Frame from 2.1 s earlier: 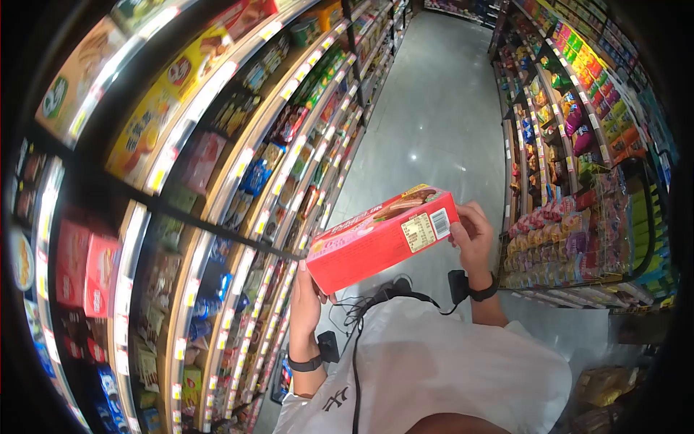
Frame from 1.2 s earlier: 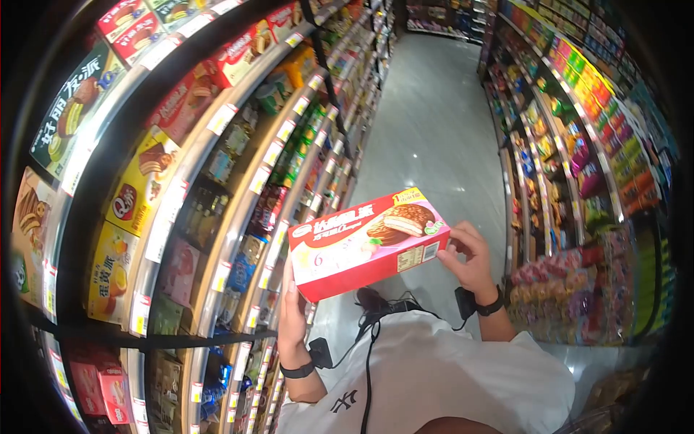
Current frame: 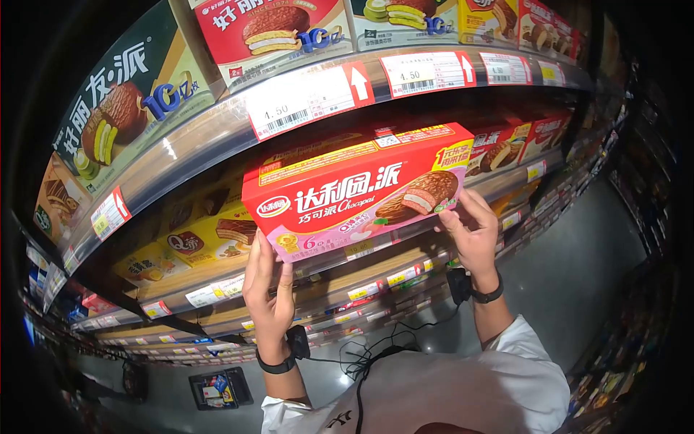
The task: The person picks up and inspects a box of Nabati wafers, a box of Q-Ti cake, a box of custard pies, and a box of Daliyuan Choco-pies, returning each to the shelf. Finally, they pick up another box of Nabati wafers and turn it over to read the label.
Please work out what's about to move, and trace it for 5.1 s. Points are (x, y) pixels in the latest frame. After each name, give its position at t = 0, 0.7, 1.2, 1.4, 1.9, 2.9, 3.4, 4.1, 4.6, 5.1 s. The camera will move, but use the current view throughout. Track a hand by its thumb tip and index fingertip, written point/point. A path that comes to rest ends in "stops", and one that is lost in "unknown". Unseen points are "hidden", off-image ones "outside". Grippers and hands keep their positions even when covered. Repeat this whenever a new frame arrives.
red and pink Daliyuan Choco-pie box: (360, 193) (359, 187) (362, 184) (362, 183) (363, 184) (352, 185) (353, 186) (339, 184) (347, 184) (341, 187)
left hand: (286, 264)/(264, 231) (296, 256)/(278, 221) (293, 231)/(246, 190) (301, 225)/(253, 186) (284, 221)/(237, 200) (310, 222)/(255, 184) (323, 218)/(273, 176) (310, 215)/(267, 175) (314, 218)/(270, 172) (288, 252)/(262, 222)
right hand: (439, 212)/(447, 180) (427, 199)/(440, 174) (425, 180)/(464, 120) (422, 178)/(452, 128) (422, 179)/(454, 122) (424, 177)/(465, 143) (424, 177)/(461, 137) (451, 153)/(470, 136) (451, 159)/(467, 131) (439, 283)/(437, 283)

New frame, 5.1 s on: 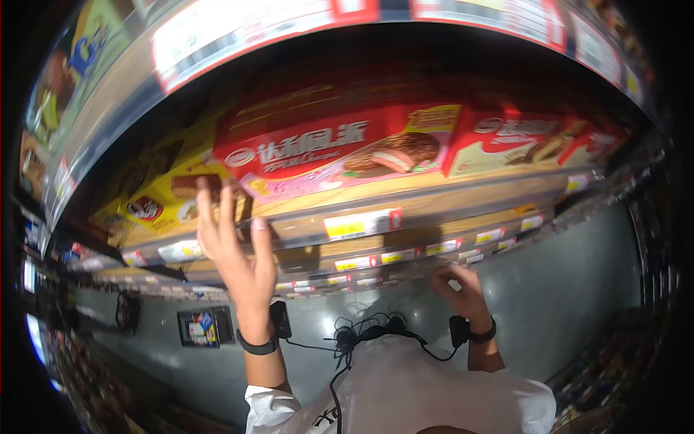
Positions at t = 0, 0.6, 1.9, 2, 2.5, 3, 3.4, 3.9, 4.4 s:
yellow Q-Ti cake box: hidden hidden (211, 334) (211, 334) (211, 334) (211, 334) (208, 329) (199, 331) (157, 349)
left hand: (258, 222)/(227, 184) (217, 374)/(197, 363) (152, 380)/(152, 376) (149, 377)/(150, 374) (139, 371)/(139, 369) (155, 366)/(159, 366) (179, 376)/(184, 376) (168, 375)/(173, 375) (134, 373)/(139, 373)
right hand: (437, 279)/(435, 277) (287, 330)/(276, 322) (131, 307)/(130, 307) (128, 308)/(127, 308) (128, 328)/(129, 327) (181, 336)/(182, 333) (212, 337)/(210, 336) (203, 337)/(200, 338) (160, 346)/(155, 341)

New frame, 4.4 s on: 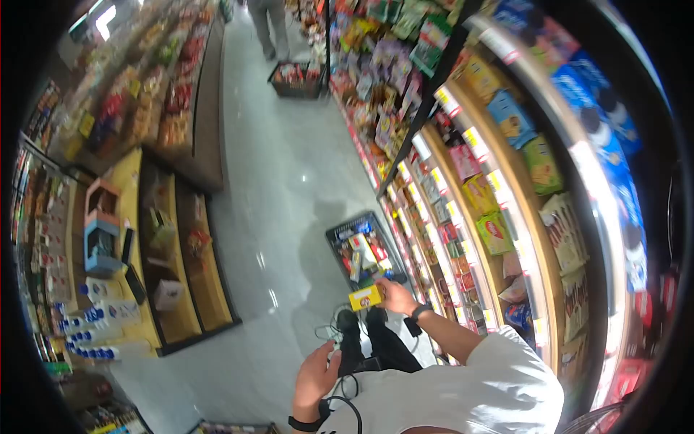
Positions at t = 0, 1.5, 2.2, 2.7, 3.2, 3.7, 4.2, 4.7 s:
yellow Q-Ti cake box: (365, 297) outside (196, 419) (266, 342) (288, 277) (227, 206) (179, 188) (164, 221)
left hand: (338, 353)/(333, 345) outside/(237, 413) (160, 406)/(160, 385) (214, 368)/(176, 310) (197, 317)/(214, 211) (194, 198)/(203, 140) (166, 199)/(186, 145) (170, 227)/(197, 188)
right hand: (377, 305)/(377, 283) (387, 428)/(357, 417) (259, 416)/(239, 393) (381, 339)/(363, 310) (399, 292)/(385, 272) (290, 272)/(317, 236) (152, 254)/(263, 221) (116, 258)/(185, 215)

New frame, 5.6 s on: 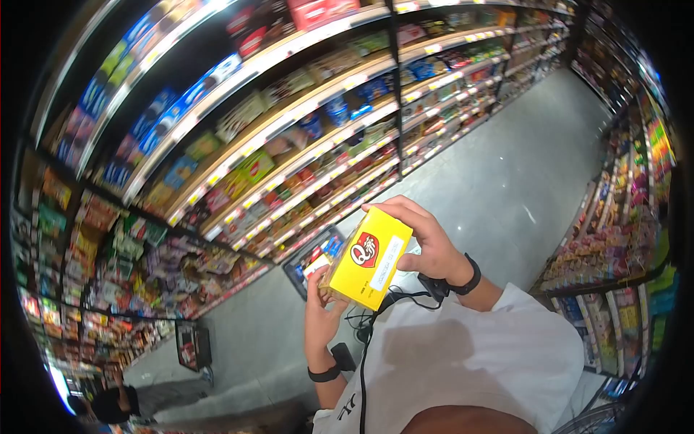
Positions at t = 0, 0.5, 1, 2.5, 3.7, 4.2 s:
yellow Q-Ti cake box: (367, 258) (490, 185) (514, 139) (566, 114) (486, 72) (497, 51)
left hand: (349, 296)/(325, 268) (456, 218)/(426, 174) (477, 147)/(467, 124) (544, 108)/(542, 120) (493, 90)/(467, 76) (498, 67)/(474, 54)
right hand: (398, 273)/(371, 207) (542, 192)/(527, 167) (552, 150)/(545, 142) (582, 122)/(578, 102) (496, 102)/(490, 83) (510, 72)/(509, 48)

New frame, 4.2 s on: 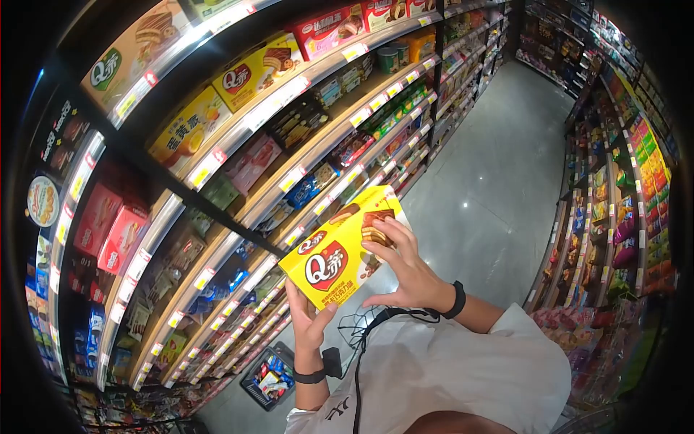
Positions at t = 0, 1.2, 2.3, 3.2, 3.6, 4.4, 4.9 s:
yellow Q-Ti cake box: (344, 247) (262, 42) (256, 45) (256, 38) (254, 38) (236, 50) (241, 55)
left hand: (337, 303)/(301, 265) (274, 193)/(260, 172) (290, 205)/(285, 199) (280, 235)/(277, 229) (285, 224)/(282, 219) (281, 218)/(279, 214) (276, 215)/(276, 213)
right hand: (367, 299)/(363, 248) (266, 64)/(251, 22) (253, 63)/(254, 24) (250, 61)/(240, 32) (257, 56)/(245, 30) (273, 44)/(263, 20) (267, 37)/(270, 28)

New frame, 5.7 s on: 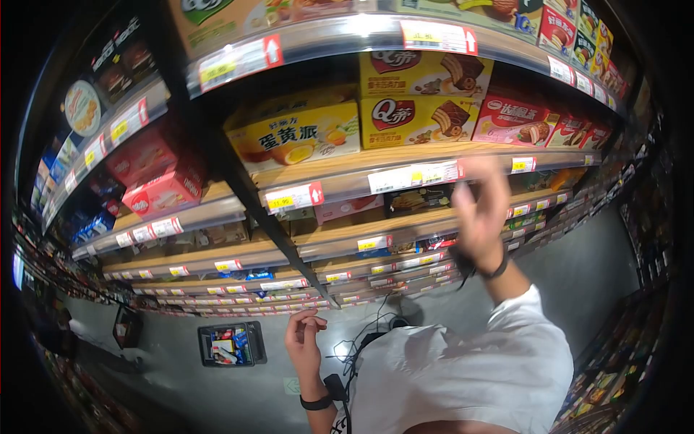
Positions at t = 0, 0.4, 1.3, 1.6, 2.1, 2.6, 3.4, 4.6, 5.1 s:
yellow box with white back label: (222, 348) (222, 348) (222, 348) (222, 348) (222, 348) (222, 348) (213, 343) (99, 371) (132, 425)
left hand: (311, 320)/(314, 312) (274, 380)/(277, 373) (180, 427)/(179, 422) (160, 426)/(159, 421) (125, 399)/(124, 394) (136, 372)/(139, 370) (165, 383)/(169, 383) (97, 364)/(97, 353) (118, 398)/(126, 397)
right hand: (449, 192)/(452, 180) (298, 376)/(292, 372) (163, 387)/(159, 386) (142, 369)/(141, 367) (140, 354)/(143, 348) (185, 336)/(190, 338) (217, 346)/(226, 346) (112, 387)/(113, 373) outside

